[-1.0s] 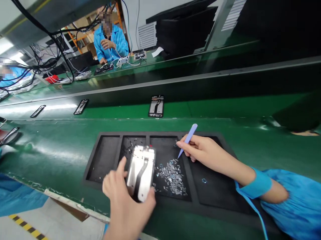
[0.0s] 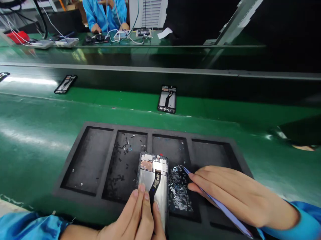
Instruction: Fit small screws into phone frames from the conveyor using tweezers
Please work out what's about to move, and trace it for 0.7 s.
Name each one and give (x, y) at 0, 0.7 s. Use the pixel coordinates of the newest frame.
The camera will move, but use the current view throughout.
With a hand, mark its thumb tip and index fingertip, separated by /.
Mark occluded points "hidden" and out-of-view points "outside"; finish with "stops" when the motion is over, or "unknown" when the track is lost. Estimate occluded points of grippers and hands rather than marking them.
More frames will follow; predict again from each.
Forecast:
purple tweezers: (218, 203) (237, 178)
left hand: (153, 218)/(155, 208) (154, 210)/(155, 207)
right hand: (196, 186)/(187, 184) (216, 168)/(204, 171)

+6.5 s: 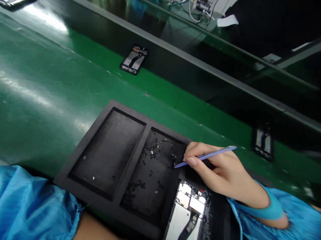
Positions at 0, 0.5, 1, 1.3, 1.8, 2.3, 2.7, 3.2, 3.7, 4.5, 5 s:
purple tweezers: (206, 157) outside (265, 198) (265, 198) (293, 195) (291, 186) (283, 184) (292, 188) (263, 180) (254, 176) (245, 172)
phone frame with black flex cable: hidden hidden (189, 222) (197, 227) (198, 223) (198, 222) (199, 221) (201, 224) (199, 225) (195, 224) (195, 223)
right hand: (187, 156)/(189, 164) (254, 172)/(250, 172) (230, 185)/(231, 191) (236, 186)/(236, 193) (261, 176)/(257, 192) (266, 172)/(264, 193) (260, 170)/(261, 191) (278, 174)/(270, 198) (245, 171)/(242, 168) (238, 166)/(234, 165) (235, 163)/(223, 159)

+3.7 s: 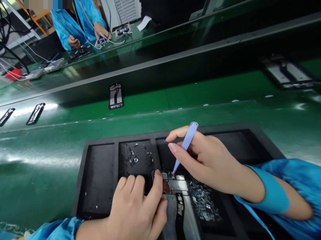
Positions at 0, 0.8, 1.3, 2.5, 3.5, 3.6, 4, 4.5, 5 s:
purple tweezers: (185, 147) (184, 146) (183, 144) (219, 108) (199, 116) (198, 122) (179, 146) (176, 146) (175, 145)
phone frame with black flex cable: (177, 210) (177, 210) (176, 210) (110, 142) (117, 92) stops
phone frame with black flex cable: (116, 96) (116, 96) (116, 96) (116, 96) (149, 156) (154, 164) (147, 200) (146, 195) (148, 196)
left hand: (162, 199)/(160, 173) (162, 200)/(166, 175) (160, 198)/(164, 173) (122, 149)/(67, 127) unknown
right hand: (172, 146)/(170, 145) (170, 144)/(168, 145) (171, 142)/(167, 142) (217, 93)/(209, 104) (194, 104)/(188, 117) (187, 118)/(185, 128) (167, 154)/(172, 157) (164, 152)/(170, 156) (165, 151)/(169, 156)

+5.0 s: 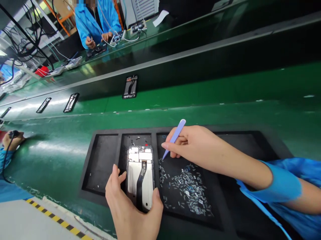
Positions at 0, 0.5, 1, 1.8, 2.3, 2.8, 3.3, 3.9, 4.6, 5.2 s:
purple tweezers: (174, 139) (183, 118) (155, 133) (169, 126) (165, 131) (167, 129) (170, 129) (146, 117) (135, 137) (133, 151)
phone frame with black flex cable: (140, 177) (157, 194) (160, 185) (160, 185) (159, 185) (160, 187) (160, 186) (157, 183) (162, 181) (161, 187)
left hand: (148, 186)/(111, 167) (173, 210)/(145, 180) (159, 208)/(163, 195) (160, 210)/(164, 194) (161, 210)/(161, 193) (162, 211)/(162, 194) (162, 212)/(162, 193) (157, 212)/(161, 194) (158, 211)/(164, 195) (154, 215)/(165, 199)
right hand: (163, 143)/(167, 149) (158, 128)/(179, 142) (143, 134)/(152, 143) (152, 133)/(151, 137) (152, 136)/(160, 142) (156, 131)/(155, 127) (159, 130)/(158, 130) (133, 125)/(141, 131) (128, 142)/(129, 147) (127, 159)/(123, 160)

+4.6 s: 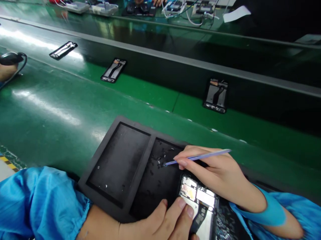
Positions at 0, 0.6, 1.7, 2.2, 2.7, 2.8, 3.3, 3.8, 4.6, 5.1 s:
purple tweezers: (198, 157) (192, 176) (220, 175) (231, 151) (287, 182) (280, 184) (270, 176) (215, 153) (222, 154) (222, 154)
phone frame with black flex cable: (196, 213) (196, 221) (195, 226) outside outside outside outside (206, 226) (214, 225) (219, 224)
left hand: outside/(198, 232) outside/(195, 234) outside (179, 164)/(183, 162) (195, 153)/(185, 150) (194, 154)/(186, 149) (198, 161)/(188, 156) outside/(204, 226) outside/(206, 217) (192, 214)/(196, 184)
right hand: (179, 157)/(178, 163) (173, 178)/(166, 177) (190, 172)/(184, 174) (222, 140)/(218, 135) (243, 164)/(255, 163) (232, 167)/(243, 168) (234, 162)/(232, 165) (209, 144)/(208, 160) (216, 149)/(208, 164) (215, 152)/(208, 163)

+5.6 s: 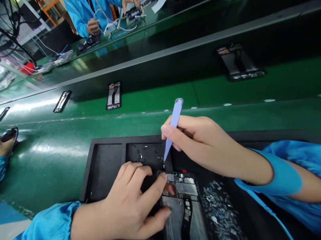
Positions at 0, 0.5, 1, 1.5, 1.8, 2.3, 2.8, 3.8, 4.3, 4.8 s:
purple tweezers: (173, 129) (173, 129) (173, 128) (175, 118) (214, 99) (248, 165) (246, 166) (261, 159) (287, 170) (168, 153)
phone frame with black flex cable: (183, 209) (184, 211) (184, 213) (186, 222) outside outside (107, 98) (113, 96) stops
phone frame with black flex cable: (114, 95) (114, 95) (114, 95) (114, 95) (114, 95) (114, 95) (114, 95) (146, 86) outside (191, 229)
left hand: (164, 210)/(166, 179) (163, 207)/(163, 174) (164, 209)/(163, 174) (164, 208)/(166, 176) (162, 228)/(162, 188) outside/(184, 239) (111, 104)/(98, 87) (148, 91)/(126, 73) outside outside/(194, 225)
right hand: (161, 127)/(170, 144) (163, 126)/(173, 144) (164, 123)/(173, 141) (165, 112)/(172, 130) (199, 95)/(198, 112) (236, 165)/(233, 174) (237, 169)/(241, 182) (252, 163)/(239, 168) (268, 152)/(292, 172) (154, 144)/(177, 162)

